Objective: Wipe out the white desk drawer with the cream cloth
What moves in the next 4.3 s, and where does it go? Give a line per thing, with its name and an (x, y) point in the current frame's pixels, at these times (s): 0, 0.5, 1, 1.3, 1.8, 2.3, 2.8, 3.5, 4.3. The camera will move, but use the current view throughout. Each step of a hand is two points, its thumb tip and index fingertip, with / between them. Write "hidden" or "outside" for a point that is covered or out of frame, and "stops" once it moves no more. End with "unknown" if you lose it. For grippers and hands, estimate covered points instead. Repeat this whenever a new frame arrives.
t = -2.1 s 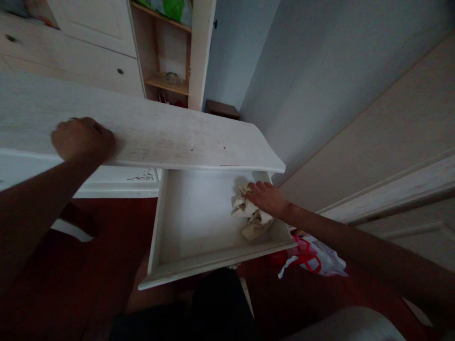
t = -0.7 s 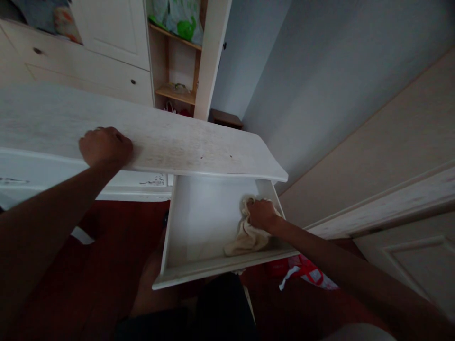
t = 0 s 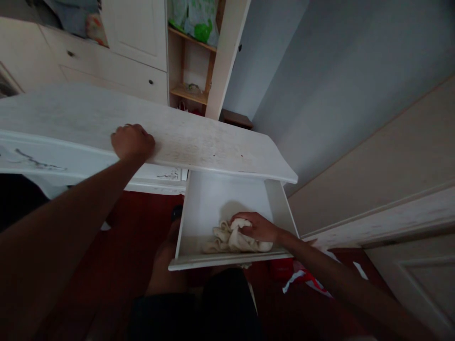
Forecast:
cream cloth: (236, 238) (201, 221) (202, 225) (207, 231) (190, 233) (245, 241) (281, 234) (254, 205) (203, 152)
left hand: (143, 133)/(139, 133) (142, 133)/(138, 133) (142, 133)/(138, 133) (144, 133)/(140, 132) (144, 134)/(139, 132) (141, 134)/(135, 133) (142, 136)/(134, 133) (143, 134)/(135, 132) (152, 140)/(148, 136)
right hand: (239, 230)/(230, 226) (197, 197)/(188, 193) (196, 205)/(190, 195) (202, 207)/(194, 195) (186, 241)/(173, 233) (236, 280)/(238, 279) (308, 242)/(294, 234) (252, 192)/(250, 186) (217, 136)/(216, 120)

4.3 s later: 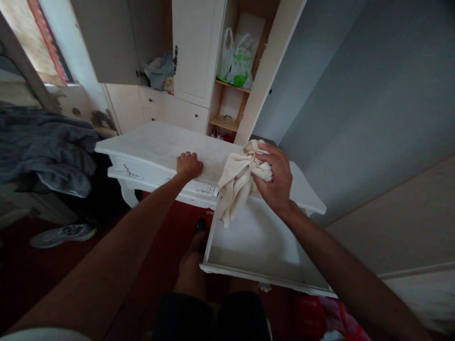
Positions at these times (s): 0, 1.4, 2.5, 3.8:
cream cloth: (240, 177) hidden (205, 208) (207, 285)
right hand: (252, 167)/(253, 157) (243, 229)/(241, 196) (266, 284)/(258, 286) (268, 281)/(259, 284)

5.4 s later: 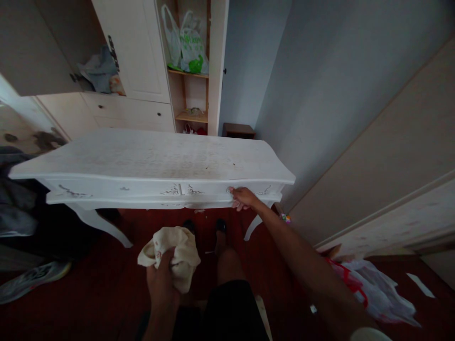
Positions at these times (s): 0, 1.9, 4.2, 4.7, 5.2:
cream cloth: (173, 254) (268, 198) (263, 197) (228, 158) (222, 158)
left hand: (174, 247)/(167, 246) (261, 185)/(267, 187) (257, 198)/(252, 180) (233, 158)/(213, 137) (165, 145)/(167, 151)
right hand: (225, 189)/(233, 198) (267, 162)/(266, 166) (268, 160)/(269, 165) stops

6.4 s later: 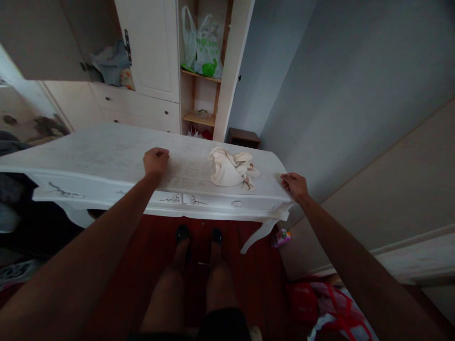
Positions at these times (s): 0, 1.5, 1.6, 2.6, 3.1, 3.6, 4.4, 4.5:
white desk drawer: (236, 203) (236, 203) (236, 203) (239, 225) (240, 243) (238, 246) (235, 251) (235, 251)
right hand: (280, 174)/(283, 180) (250, 212)/(251, 214) (244, 211)/(244, 214) (243, 239)/(238, 250) (249, 283)/(238, 296) (238, 294)/(231, 308) (238, 265)/(241, 239) (238, 244)/(242, 219)

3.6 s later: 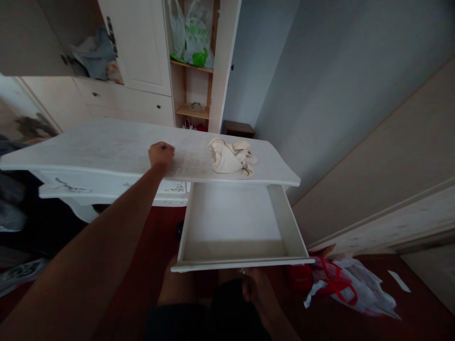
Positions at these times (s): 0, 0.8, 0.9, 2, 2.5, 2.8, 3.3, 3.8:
cream cloth: (231, 156) (231, 156) (231, 156) (220, 209) (258, 209) (251, 209) (209, 197) (202, 217)
right hand: (243, 263)/(237, 276) (242, 237)/(243, 218) (240, 219)/(243, 200) (230, 210)/(221, 199) (267, 204)/(269, 199) (246, 197)/(259, 189) (215, 183)/(221, 174) (198, 203)/(192, 186)

